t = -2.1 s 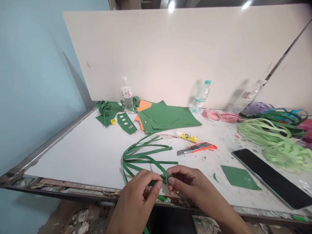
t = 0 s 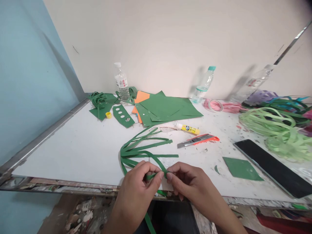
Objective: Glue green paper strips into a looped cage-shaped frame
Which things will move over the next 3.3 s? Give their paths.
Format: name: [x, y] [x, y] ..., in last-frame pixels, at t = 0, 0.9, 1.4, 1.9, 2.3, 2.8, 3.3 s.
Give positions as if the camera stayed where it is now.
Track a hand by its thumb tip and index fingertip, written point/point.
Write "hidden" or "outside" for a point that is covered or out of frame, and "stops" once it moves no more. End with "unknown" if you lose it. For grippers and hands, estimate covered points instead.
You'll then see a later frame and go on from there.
left hand: [160, 172]/[160, 178] [161, 172]/[161, 181] [159, 170]/[159, 177] [145, 164]/[145, 159] [132, 166]/[129, 150] [129, 157]/[133, 143] [127, 153]/[130, 146]
right hand: [166, 173]/[166, 179] [165, 174]/[166, 180] [167, 173]/[167, 179] [167, 174]/[169, 182] [175, 167]/[176, 178] [178, 170]/[179, 182] [180, 175]/[185, 194]

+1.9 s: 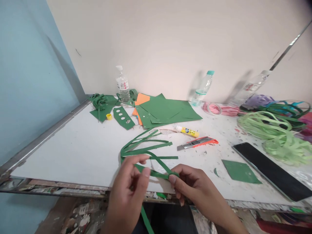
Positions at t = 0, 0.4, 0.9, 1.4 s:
green paper strip frame: [142, 153] [144, 158] stops
left hand: [146, 166]/[145, 161] [133, 168]/[130, 151] [130, 158]/[133, 144] [128, 154]/[131, 148]
right hand: [167, 176]/[170, 184] [175, 168]/[176, 180] [179, 172]/[179, 183] [180, 177]/[185, 197]

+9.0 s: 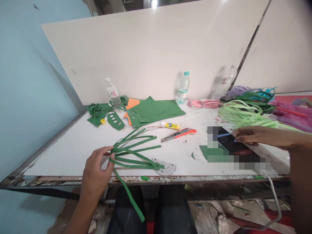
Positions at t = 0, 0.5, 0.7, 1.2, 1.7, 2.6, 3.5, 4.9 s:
green paper strip frame: [134, 154] [133, 153] [134, 153] [131, 152] [132, 151] [136, 152] [131, 151] [134, 145]
left hand: [113, 154]/[113, 149] [112, 155]/[113, 149] [113, 155]/[114, 148] [112, 159]/[116, 148] [116, 156]/[124, 145] [123, 161]/[135, 147] [120, 155]/[125, 145] [119, 151]/[124, 143]

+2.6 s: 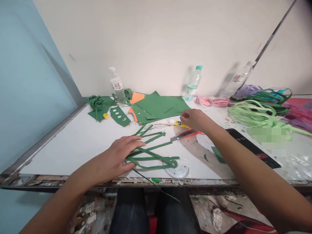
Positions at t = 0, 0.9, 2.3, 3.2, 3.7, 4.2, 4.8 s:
green paper strip frame: [146, 152] [142, 152] [144, 144] [141, 141] [145, 143] [139, 139] [147, 146]
yellow glue stick: [178, 123] [178, 123] [178, 122] [178, 122] [179, 122] [178, 122] [179, 116]
left hand: [133, 162]/[146, 147] [130, 156]/[134, 144] [128, 151]/[131, 142] [134, 128]/[132, 143] [135, 157]/[137, 160] [164, 154]/[164, 156] [167, 137]/[164, 140]
right hand: [179, 118]/[181, 118] [159, 145]/[160, 148] [173, 125]/[174, 122] [173, 124]/[174, 123] [174, 125]/[174, 123] [172, 124]/[172, 121] [175, 117]/[174, 116]

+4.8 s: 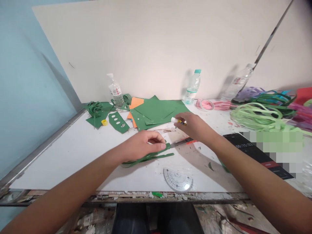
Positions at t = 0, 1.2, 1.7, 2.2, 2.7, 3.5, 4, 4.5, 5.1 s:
green paper strip frame: [146, 157] [143, 148] [143, 148] [145, 150] [144, 152] [145, 151] [145, 153] [142, 155] [145, 152]
yellow glue stick: [179, 122] [159, 128] [157, 130] [159, 132] stops
left hand: [168, 146]/[165, 149] [153, 127]/[153, 133] [155, 128]/[151, 134] [158, 130]/[154, 139] [157, 130]/[152, 140] [158, 130]/[152, 140] [157, 130]/[152, 140] [157, 130]/[153, 142] [159, 134]/[152, 139]
right hand: [175, 123]/[175, 122] [163, 133]/[156, 127] [161, 136]/[155, 130] [160, 141]/[156, 130] [160, 142]/[155, 132] [159, 143]/[155, 134] [159, 142]/[156, 132] [159, 145]/[157, 134] [160, 144]/[159, 132]

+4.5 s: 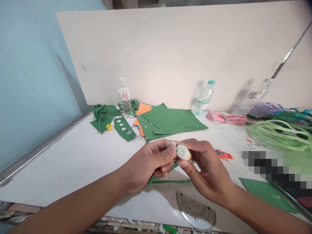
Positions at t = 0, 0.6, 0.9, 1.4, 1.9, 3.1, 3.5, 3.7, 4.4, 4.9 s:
yellow glue stick: [185, 153] [185, 151] [185, 152] [185, 155] [185, 155] [194, 145] [189, 141] [189, 141] [188, 160] [188, 160]
left hand: [182, 145]/[173, 160] [185, 150]/[173, 156] [181, 144]/[170, 157] [183, 152]/[171, 162] [182, 149]/[171, 160] [177, 152]/[166, 163] [179, 167]/[164, 173] [178, 167]/[165, 174] [184, 155]/[166, 164] [183, 155]/[163, 164]
right hand: [179, 163]/[179, 149] [179, 162]/[181, 147] [178, 161]/[179, 147] [178, 163]/[179, 151] [180, 164]/[179, 151] [189, 154]/[188, 141] [185, 149]/[184, 137] [184, 148]/[183, 135] [183, 170]/[179, 153] [183, 170]/[179, 153]

